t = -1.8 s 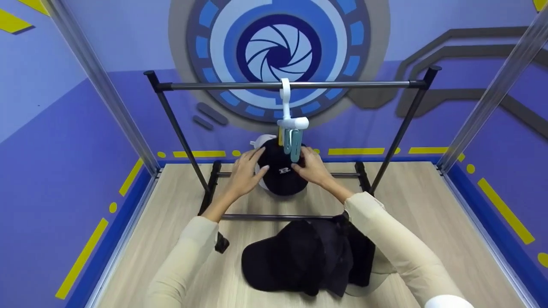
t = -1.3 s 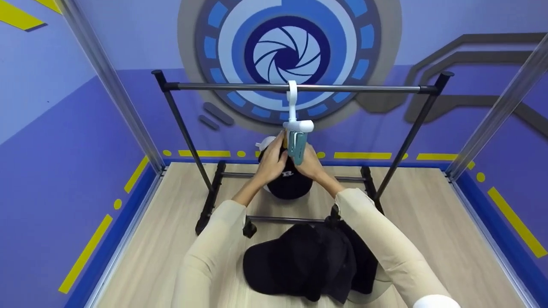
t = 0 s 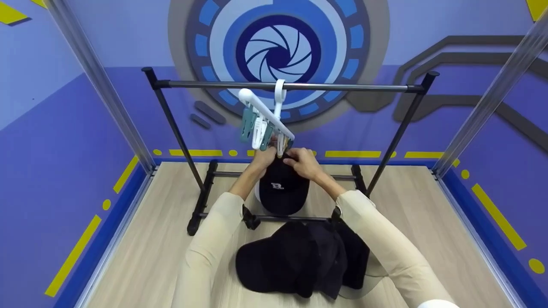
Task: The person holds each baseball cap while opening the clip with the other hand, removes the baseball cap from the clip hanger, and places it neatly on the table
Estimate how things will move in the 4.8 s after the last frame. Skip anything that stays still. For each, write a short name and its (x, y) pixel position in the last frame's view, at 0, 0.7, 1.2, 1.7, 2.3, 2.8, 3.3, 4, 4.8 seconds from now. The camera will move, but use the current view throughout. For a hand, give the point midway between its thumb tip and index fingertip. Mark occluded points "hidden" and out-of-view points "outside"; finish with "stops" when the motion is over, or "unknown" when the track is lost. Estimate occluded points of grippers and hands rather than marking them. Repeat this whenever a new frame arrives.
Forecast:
black baseball cap with white logo: (283, 185) (286, 188) (290, 184) (305, 177) (325, 170) (328, 173) (313, 191) (256, 243) (258, 257)
left hand: (281, 147) (283, 148) (279, 139) (250, 151) (223, 167) (213, 176) (205, 183) (206, 186) (209, 189)
right hand: (287, 163) (293, 168) (295, 166) (307, 156) (329, 144) (331, 146) (306, 161) (258, 220) (284, 241)

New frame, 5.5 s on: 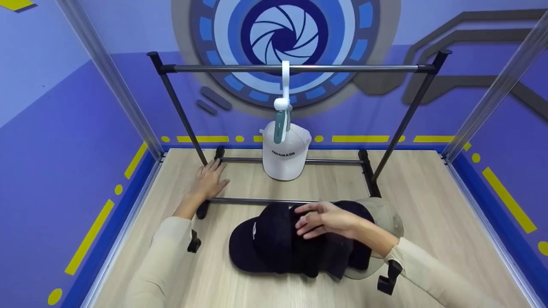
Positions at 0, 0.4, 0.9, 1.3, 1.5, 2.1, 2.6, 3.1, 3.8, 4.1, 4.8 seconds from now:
white baseball cap with lettering: (285, 152) (285, 152) (289, 153) (291, 154) (289, 163) (301, 172) (311, 172) (311, 172) (293, 172) (280, 167) (257, 182)
white clip hanger with colored clips: (283, 106) (283, 106) (283, 106) (281, 105) (277, 102) (268, 101) (269, 103) (270, 103) (273, 104) (274, 104) (284, 101)
left hand: (231, 174) (257, 163) (283, 135) (287, 133) (288, 135) (304, 149) (314, 148) (312, 151) (301, 150) (288, 145) (261, 157)
right hand: (302, 218) (316, 192) (318, 178) (318, 174) (316, 167) (311, 143) (317, 139) (319, 137) (327, 132) (331, 130) (344, 136)

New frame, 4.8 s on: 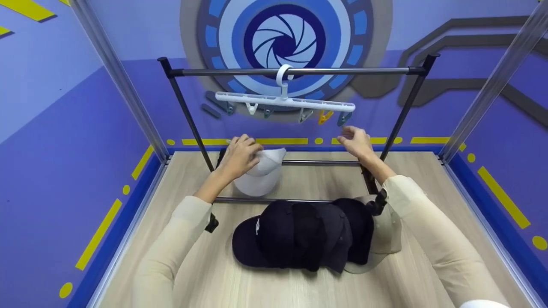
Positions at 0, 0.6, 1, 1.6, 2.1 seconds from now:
white baseball cap with lettering: (259, 172) (238, 188) (224, 209) (222, 236) (237, 243)
left hand: (263, 156) (232, 180) (219, 194) (231, 216) (254, 222)
right hand: (342, 136) (346, 150) (349, 155) (352, 158) (358, 162)

